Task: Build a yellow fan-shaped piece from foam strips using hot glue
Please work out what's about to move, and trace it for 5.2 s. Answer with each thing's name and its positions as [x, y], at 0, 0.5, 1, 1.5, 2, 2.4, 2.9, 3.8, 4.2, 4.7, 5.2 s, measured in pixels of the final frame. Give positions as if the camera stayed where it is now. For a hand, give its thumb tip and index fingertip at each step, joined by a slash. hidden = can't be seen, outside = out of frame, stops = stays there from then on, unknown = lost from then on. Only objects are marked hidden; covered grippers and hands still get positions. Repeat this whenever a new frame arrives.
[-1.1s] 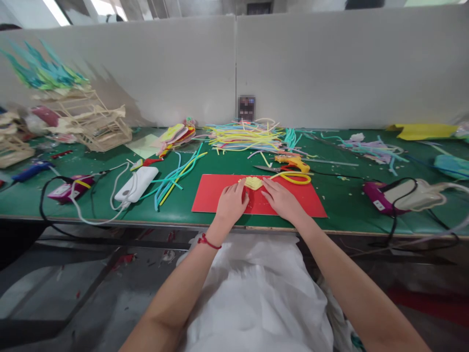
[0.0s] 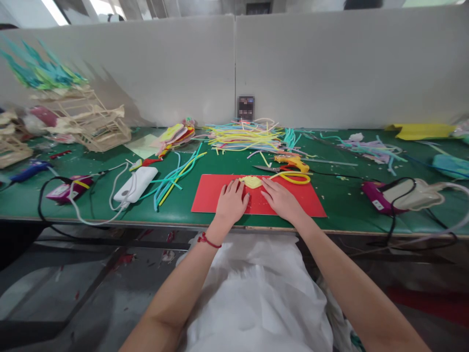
left hand: [247, 193]/[244, 183] [248, 194]/[248, 184] [249, 195]/[250, 185] [253, 198]/[254, 189] unknown

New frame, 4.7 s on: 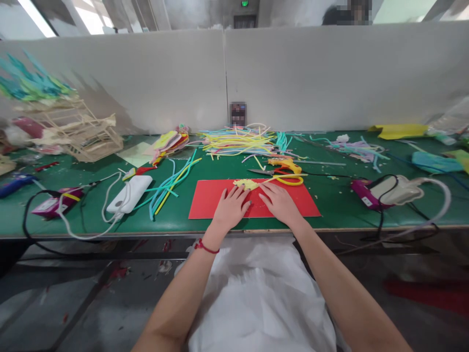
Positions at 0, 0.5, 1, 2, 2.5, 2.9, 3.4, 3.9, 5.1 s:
long yellow foam strip: [267, 181] [267, 181] [265, 181] [265, 181] [269, 185] [268, 187] [265, 190] stops
left hand: [249, 202]/[249, 190] [249, 202]/[249, 190] [249, 202]/[249, 191] [250, 203]/[249, 190] [250, 203]/[249, 191] [248, 202]/[249, 190] [245, 193]/[245, 192] stops
right hand: [261, 195]/[257, 185] [259, 197]/[255, 187] [259, 197]/[256, 188] [261, 195]/[256, 184] [264, 185]/[262, 187] [261, 187]/[261, 190] [261, 188]/[260, 193] [257, 192]/[254, 195] [253, 193]/[250, 195]

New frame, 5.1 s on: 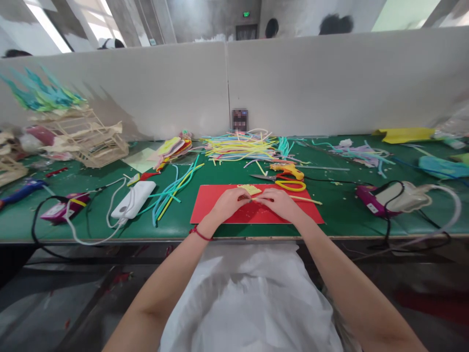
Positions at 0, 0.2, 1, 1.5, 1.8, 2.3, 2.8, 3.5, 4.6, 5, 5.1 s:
long yellow foam strip: [270, 198] [269, 199] [269, 202] [269, 199] [269, 196] [265, 192] [265, 190] [264, 193] stops
left hand: [249, 199]/[250, 201] [249, 201]/[250, 201] [253, 213]/[256, 217] [247, 194]/[250, 196] [245, 186]/[248, 183] [243, 194]/[248, 193] [243, 195]/[249, 196] [253, 199]/[255, 193] [261, 217]/[257, 198] [258, 213]/[257, 197] [255, 211]/[256, 196]
right hand: [256, 200]/[253, 201] [255, 200]/[252, 201] [258, 213]/[257, 216] [261, 203]/[258, 209] [259, 198]/[253, 203] [253, 200]/[250, 204] [259, 196]/[254, 201] [258, 195]/[254, 198] [263, 195]/[262, 198] stops

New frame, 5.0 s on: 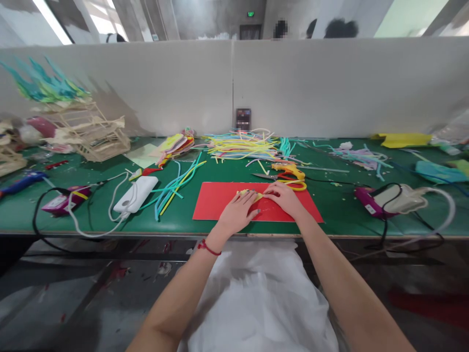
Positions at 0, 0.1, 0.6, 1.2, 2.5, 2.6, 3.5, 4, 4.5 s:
long yellow foam strip: [268, 193] [268, 194] [269, 199] [271, 193] [270, 193] [270, 193] [270, 210] [276, 221] [267, 199]
left hand: [259, 210]/[258, 195] [257, 208]/[257, 193] [252, 205]/[254, 206] [252, 202]/[250, 203] [249, 200]/[247, 198] [247, 200]/[246, 200] [258, 220]/[259, 231] [271, 235]/[270, 246] [254, 211]/[250, 220]
right hand: [264, 193]/[264, 196] [264, 194]/[266, 197] [269, 196]/[270, 200] [271, 192]/[272, 195] [267, 192]/[268, 195] [268, 192]/[268, 195] [269, 208]/[269, 208] [275, 221]/[273, 219] [272, 196]/[268, 200]

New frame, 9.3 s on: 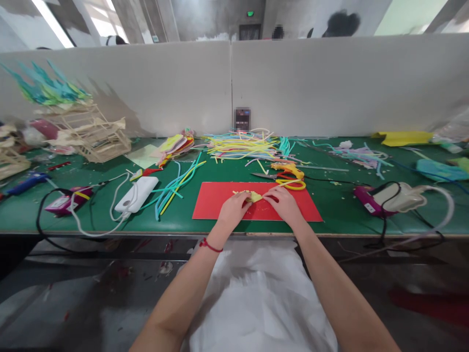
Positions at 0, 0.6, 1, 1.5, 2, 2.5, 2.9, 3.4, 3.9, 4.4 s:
long yellow foam strip: [267, 193] [267, 193] [267, 193] [267, 193] [266, 196] [265, 198] [268, 200] [272, 202] stops
left hand: [249, 204]/[252, 197] [249, 204]/[252, 199] [249, 204]/[252, 198] [250, 204]/[252, 198] [250, 204]/[252, 198] [250, 204]/[250, 207] [255, 203]/[255, 205] [251, 198]/[252, 202] [254, 201]/[254, 202] [262, 213]/[261, 218]
right hand: [265, 195]/[263, 199] [266, 195]/[264, 196] [264, 196]/[261, 198] [268, 194]/[264, 194] [265, 196]/[264, 197] [264, 197]/[265, 200] [263, 203]/[258, 199] [266, 200]/[261, 203] [266, 201]/[263, 204] [267, 207]/[264, 212]

